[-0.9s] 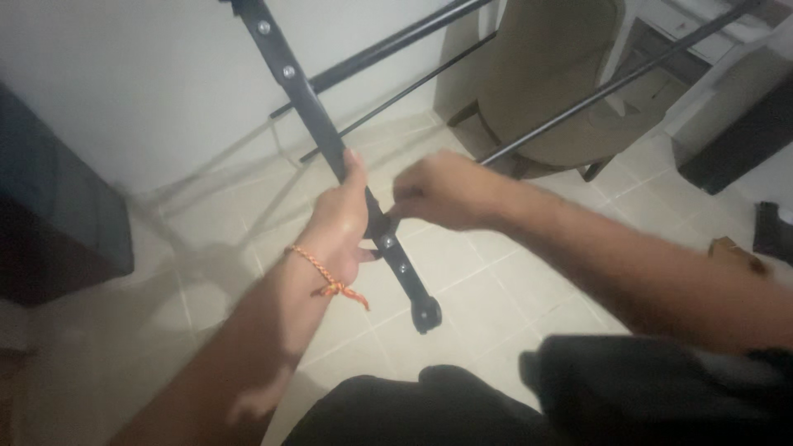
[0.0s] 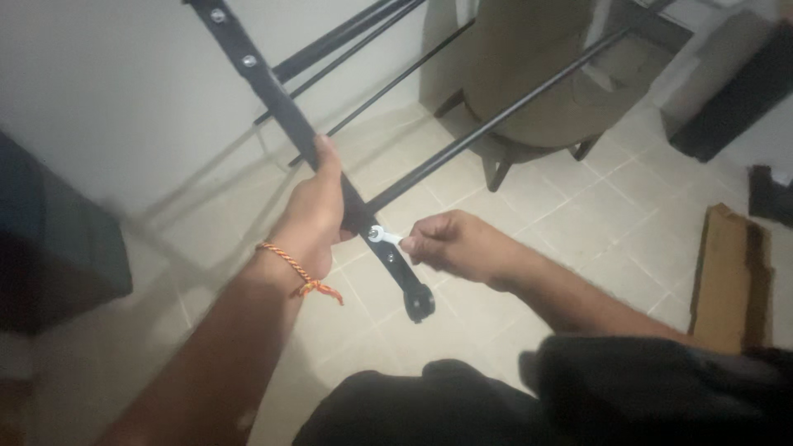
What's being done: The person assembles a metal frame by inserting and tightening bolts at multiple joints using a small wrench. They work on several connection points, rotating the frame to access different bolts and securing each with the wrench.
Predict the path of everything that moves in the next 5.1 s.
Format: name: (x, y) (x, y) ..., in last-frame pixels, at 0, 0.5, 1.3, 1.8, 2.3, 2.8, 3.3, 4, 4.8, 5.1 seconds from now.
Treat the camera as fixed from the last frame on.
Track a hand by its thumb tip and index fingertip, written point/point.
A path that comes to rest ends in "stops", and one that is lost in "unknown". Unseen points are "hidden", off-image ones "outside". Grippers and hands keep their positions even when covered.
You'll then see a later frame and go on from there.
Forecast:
small silver wrench: (389, 238) (390, 211) (378, 215) (380, 235) (390, 247) (376, 210) (363, 209) (386, 237) (395, 224) (385, 209)
left hand: (322, 140)/(354, 184) (320, 134)/(345, 170) (320, 135)/(347, 178) (311, 141)/(335, 182) (315, 130)/(345, 166) (317, 130)/(349, 175) (317, 128)/(344, 174) (347, 148)/(358, 165) (366, 200)/(371, 195) (352, 202)/(367, 209)
right hand: (401, 247)/(414, 271) (410, 197)/(427, 198) (384, 208)/(395, 203) (393, 238)/(396, 263) (398, 256)/(414, 269) (396, 200)/(417, 192) (368, 199)/(385, 186) (400, 246)/(398, 268) (416, 226)/(418, 252) (403, 207)/(403, 237)

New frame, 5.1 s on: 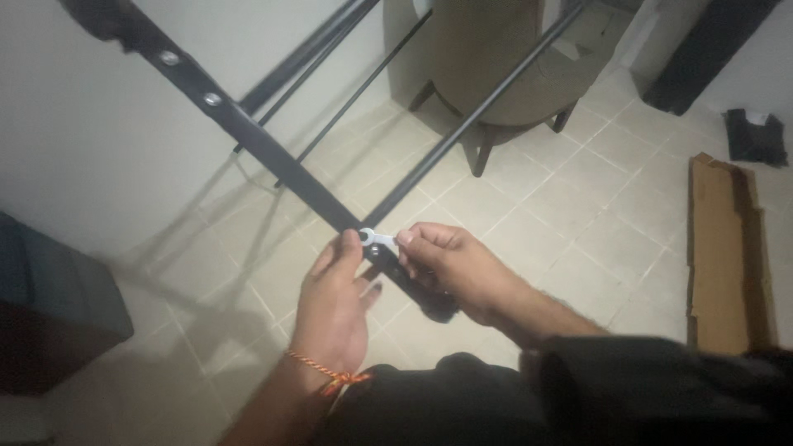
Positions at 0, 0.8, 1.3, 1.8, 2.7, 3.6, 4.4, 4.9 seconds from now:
black metal rack frame: (279, 164) (281, 120) (272, 115) (278, 120) (271, 117) stops
small silver wrench: (383, 240) (385, 191) (363, 193) (375, 195) (404, 182) (397, 212) (406, 220) (424, 223)
left hand: (347, 237)/(363, 239) (357, 217)/(371, 214) (352, 214)/(365, 211) (354, 214)/(367, 212) (342, 206)/(357, 210) (341, 200)/(358, 199) (339, 194)/(358, 197) (336, 195)/(354, 197)
right hand: (402, 236)/(406, 266) (398, 154)/(411, 169) (351, 169)/(365, 166) (374, 165)/(387, 168) (425, 181)/(418, 195) (402, 187)/(415, 193) (417, 208)/(431, 223) (450, 223)/(446, 232)

